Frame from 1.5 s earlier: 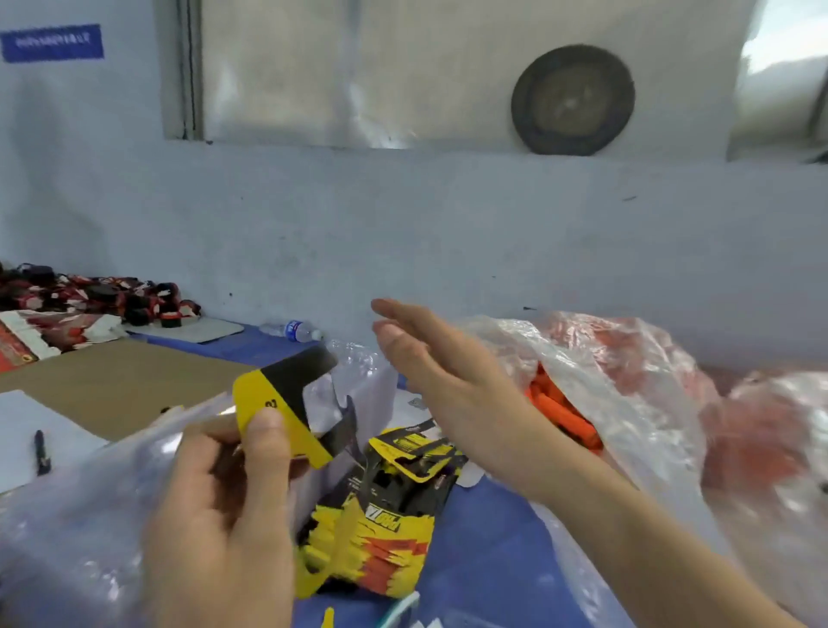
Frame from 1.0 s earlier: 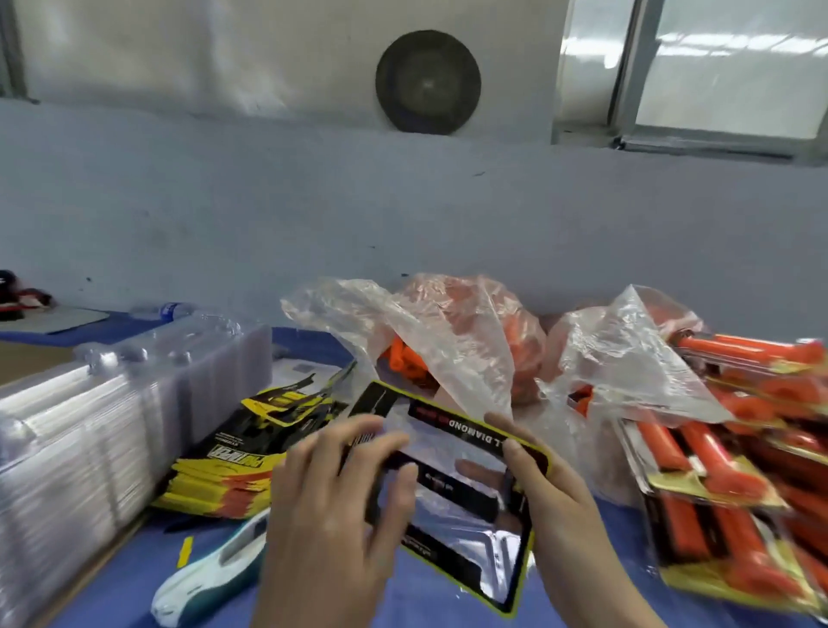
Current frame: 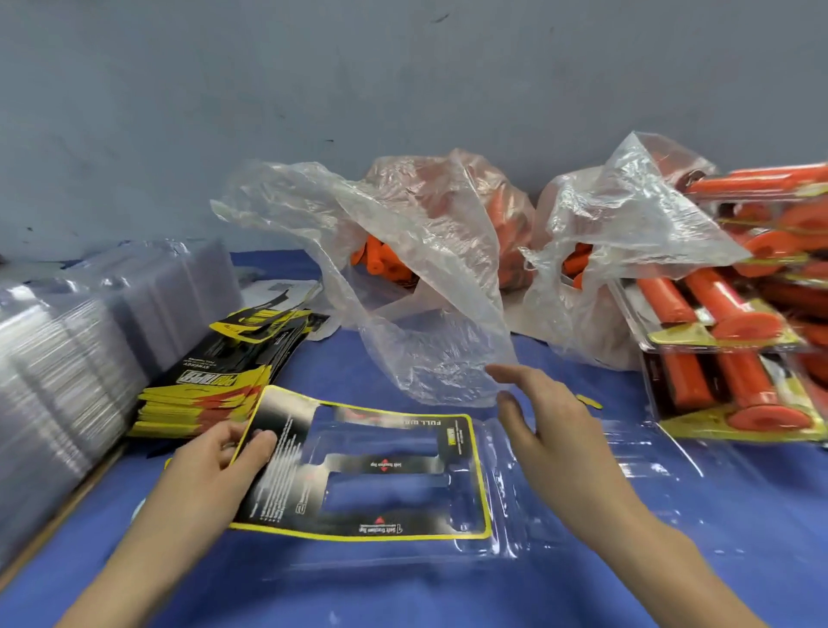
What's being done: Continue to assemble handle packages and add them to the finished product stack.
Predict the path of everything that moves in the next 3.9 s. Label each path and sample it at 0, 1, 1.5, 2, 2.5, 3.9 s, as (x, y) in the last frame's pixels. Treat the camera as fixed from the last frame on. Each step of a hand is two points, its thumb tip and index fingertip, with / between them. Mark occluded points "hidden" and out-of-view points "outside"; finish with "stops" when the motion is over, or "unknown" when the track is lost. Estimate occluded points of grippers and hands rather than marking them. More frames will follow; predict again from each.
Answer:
black and yellow printed insert card: (365, 466) (373, 488) (395, 497) (404, 493) (407, 494) (404, 479)
clear plastic clamshell: (507, 489) (507, 489) (507, 489) (507, 489) (507, 489) (534, 497)
left hand: (272, 434)/(271, 448) (269, 456)/(281, 447) (294, 467)/(296, 464) (337, 462)/(343, 431) (340, 471)/(350, 438) (289, 546)/(283, 544)
right hand: (503, 398)/(482, 371) (474, 427)/(461, 427) (492, 438)/(481, 439) (504, 437)/(492, 441) (506, 436)/(497, 440) (516, 547)/(518, 545)

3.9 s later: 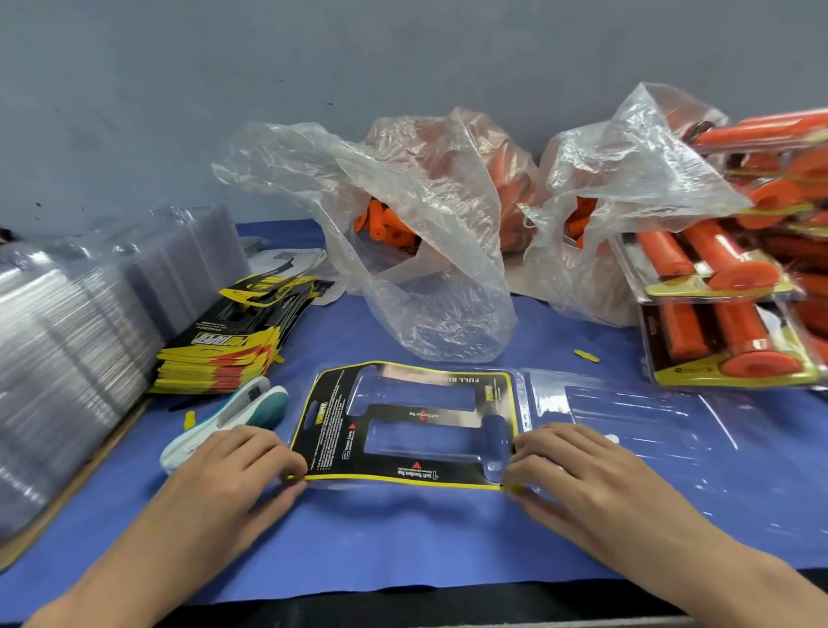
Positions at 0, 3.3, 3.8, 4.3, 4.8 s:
orange handlebar grip: hidden hidden (400, 269) (418, 292) (382, 300)
left hand: (303, 480)/(298, 480) (385, 207)/(396, 206) (339, 233)/(349, 226) (398, 267)/(380, 243) (328, 281)/(331, 297)
right hand: (510, 477)/(513, 477) (509, 264)/(487, 265) (416, 299)/(419, 226) (406, 318)/(410, 280) (424, 327)/(429, 289)

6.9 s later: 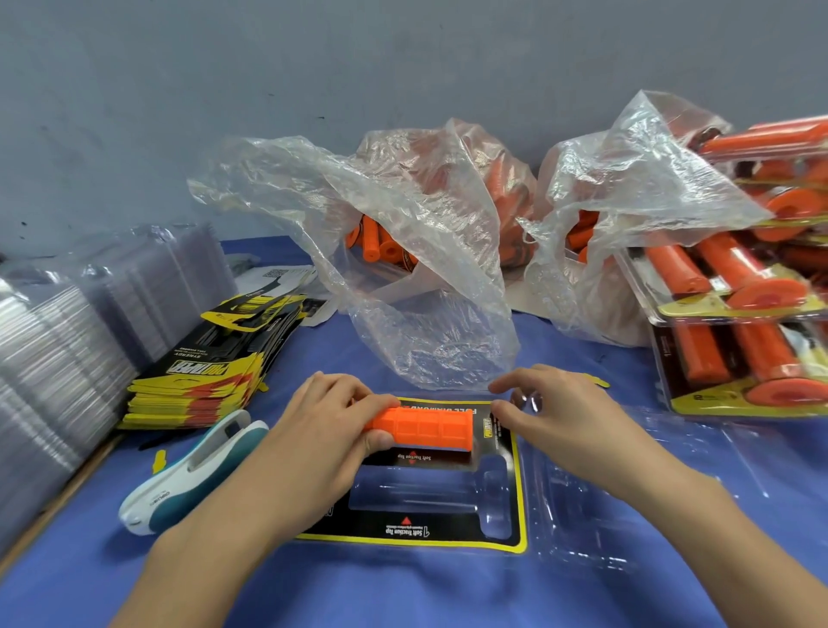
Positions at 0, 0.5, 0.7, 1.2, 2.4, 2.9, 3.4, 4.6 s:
orange handlebar grip: hidden hidden hidden hidden hidden hidden (606, 230) (422, 300)
left hand: (394, 428)/(405, 392) (395, 434)/(405, 399) (395, 434)/(406, 399) (289, 385)/(295, 371) unknown
right hand: (494, 398)/(487, 389) (496, 396)/(487, 390) (496, 396)/(487, 389) (502, 389)/(493, 400) (731, 209)/(724, 194) (740, 213)/(731, 203) (652, 240)/(637, 230) (444, 291)/(422, 291)

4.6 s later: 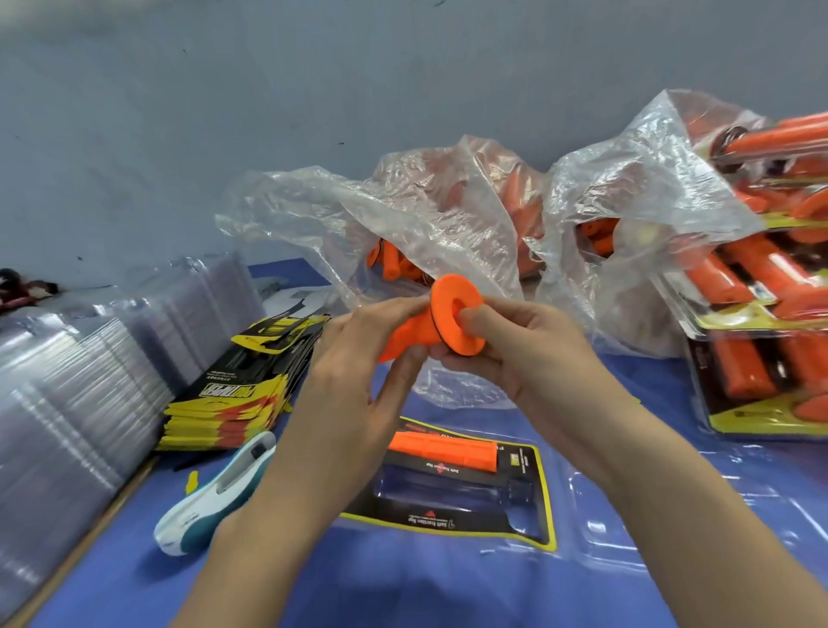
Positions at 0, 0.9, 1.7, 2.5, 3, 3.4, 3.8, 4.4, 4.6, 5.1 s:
black and yellow printed insert card: (427, 474) (427, 474) (427, 474) (427, 474) (427, 474) (427, 474) (447, 476) (464, 483) (454, 496) (438, 495)
clear plastic clamshell: (563, 495) (563, 495) (563, 495) (563, 495) (563, 495) (563, 495) (595, 488) (613, 497) (606, 504) (601, 511)
orange handlebar grip: (433, 449) (433, 449) (433, 449) (433, 449) (433, 449) (433, 449) (433, 449) (474, 451) (461, 462) (450, 467)
orange handlebar grip: (430, 326) (459, 478) (474, 517) (468, 520) (481, 522) (495, 528) (495, 528) (508, 515) (498, 529) (490, 514)
left hand: (420, 346)/(430, 295) (455, 488)/(491, 448) (483, 532)/(489, 504) (492, 552)/(515, 552) (519, 554)/(518, 559) (530, 560)/(530, 567) (513, 558)/(504, 567) (339, 534)/(324, 536) (321, 554)/(307, 560) (303, 440)/(331, 447)
right hand: (455, 314)/(432, 316) (525, 389)/(495, 370) (534, 436)/(501, 389) (570, 545)/(576, 539) (577, 561)/(575, 561) (590, 566)/(591, 563) (573, 565)/(600, 564) (586, 568)/(617, 562) (579, 600)/(609, 586) (563, 398)/(551, 407)

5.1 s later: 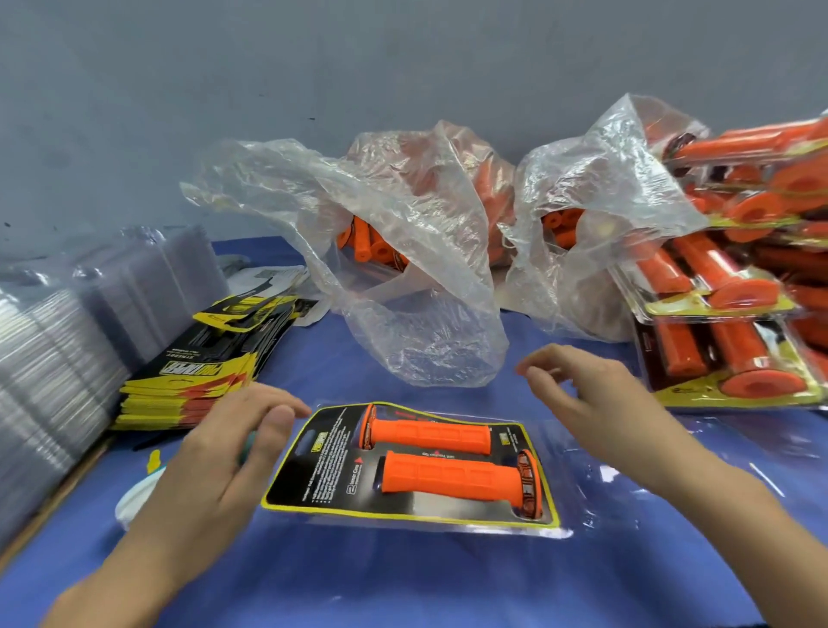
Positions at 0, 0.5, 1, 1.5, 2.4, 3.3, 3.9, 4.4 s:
black and yellow printed insert card: (414, 460) (415, 461) (415, 471) (415, 476) (412, 479) (417, 485) stops
orange handlebar grip: (426, 434) (425, 434) (422, 439) (419, 441) (414, 443) (415, 447) stops
orange handlebar grip: (459, 479) (456, 484) (454, 496) (455, 501) (451, 505) (457, 510) stops
left hand: (283, 408)/(309, 417) (324, 400)/(327, 389) (314, 419)/(321, 412) (359, 394)/(350, 398) (355, 410)/(363, 406) (325, 418)/(337, 408) (313, 418)/(325, 411) (308, 423)/(323, 414)
right hand: (529, 373)/(518, 381) (520, 407)/(525, 421) (519, 404)/(498, 406) (498, 398)/(497, 408) (496, 397)/(487, 400) (495, 404)/(483, 403) (490, 404)/(479, 406) (499, 407)/(479, 399)

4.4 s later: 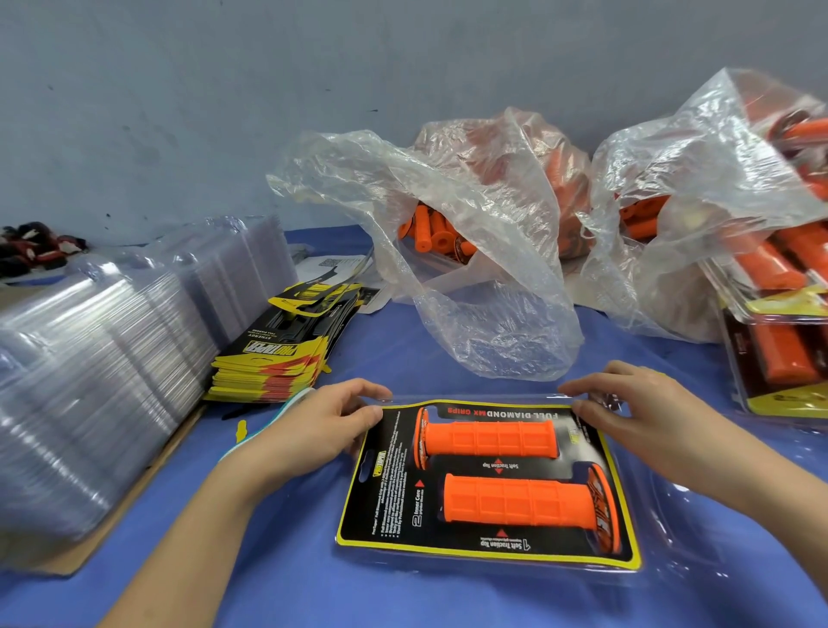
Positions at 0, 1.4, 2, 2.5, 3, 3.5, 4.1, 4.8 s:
black and yellow printed insert card: (488, 475) (481, 473) (480, 459) (466, 455) (426, 438) (400, 451) (462, 446) (462, 441)
clear plastic clamshell: (630, 479) (624, 481) (630, 477) (616, 479) (572, 462) (552, 453) (575, 423) (466, 439)
orange handlebar grip: (486, 439) (483, 437) (486, 430) (487, 433) (442, 417) (416, 421) (473, 414) (476, 411)
orange handlebar grip: (529, 504) (520, 501) (524, 480) (521, 474) (467, 455) (437, 467) (507, 454) (509, 455)
left hand: (378, 407)/(392, 399) (407, 395)/(416, 390) (346, 422)/(362, 414) (360, 430)/(377, 452) (320, 436)/(333, 452) (293, 453)/(290, 470) (352, 442)/(362, 461) (357, 444)/(371, 453)
right hand: (573, 403)/(551, 393) (575, 397)/(551, 385) (580, 392)/(561, 374) (583, 531)/(554, 540) (649, 540)/outside (643, 510)/(608, 524) (608, 471)/(629, 443) (600, 533)/(576, 490)

